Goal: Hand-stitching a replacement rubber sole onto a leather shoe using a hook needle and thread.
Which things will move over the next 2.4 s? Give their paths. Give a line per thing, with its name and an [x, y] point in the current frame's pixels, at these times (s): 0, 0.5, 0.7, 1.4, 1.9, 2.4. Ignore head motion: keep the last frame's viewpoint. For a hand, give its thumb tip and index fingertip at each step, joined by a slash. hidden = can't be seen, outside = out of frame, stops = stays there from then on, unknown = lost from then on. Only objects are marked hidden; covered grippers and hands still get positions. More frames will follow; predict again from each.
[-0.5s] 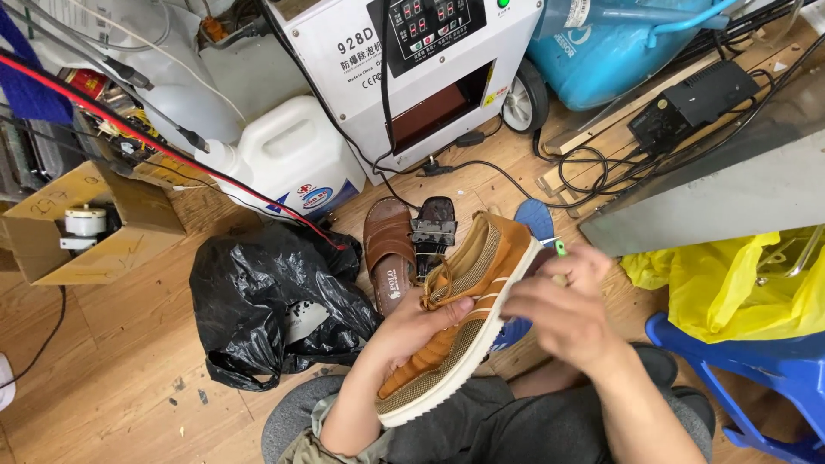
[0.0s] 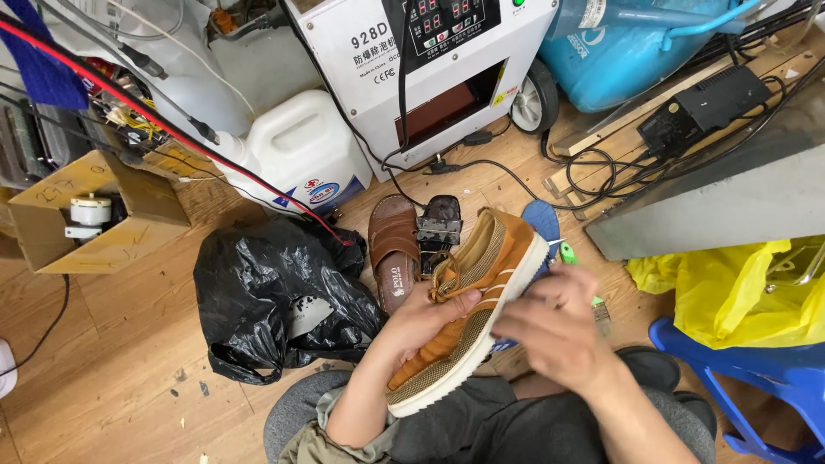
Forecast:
left hand: [479, 294]/[464, 284] [471, 282]/[469, 277] [470, 280]/[455, 277] [467, 276]/[427, 271] [465, 273]/[447, 271] [465, 272]/[447, 267]
right hand: [504, 330]/[490, 330] [454, 380]/[453, 378] [483, 325]/[472, 334] [479, 332]/[467, 337] [436, 389]/[441, 390] [500, 317]/[486, 317]

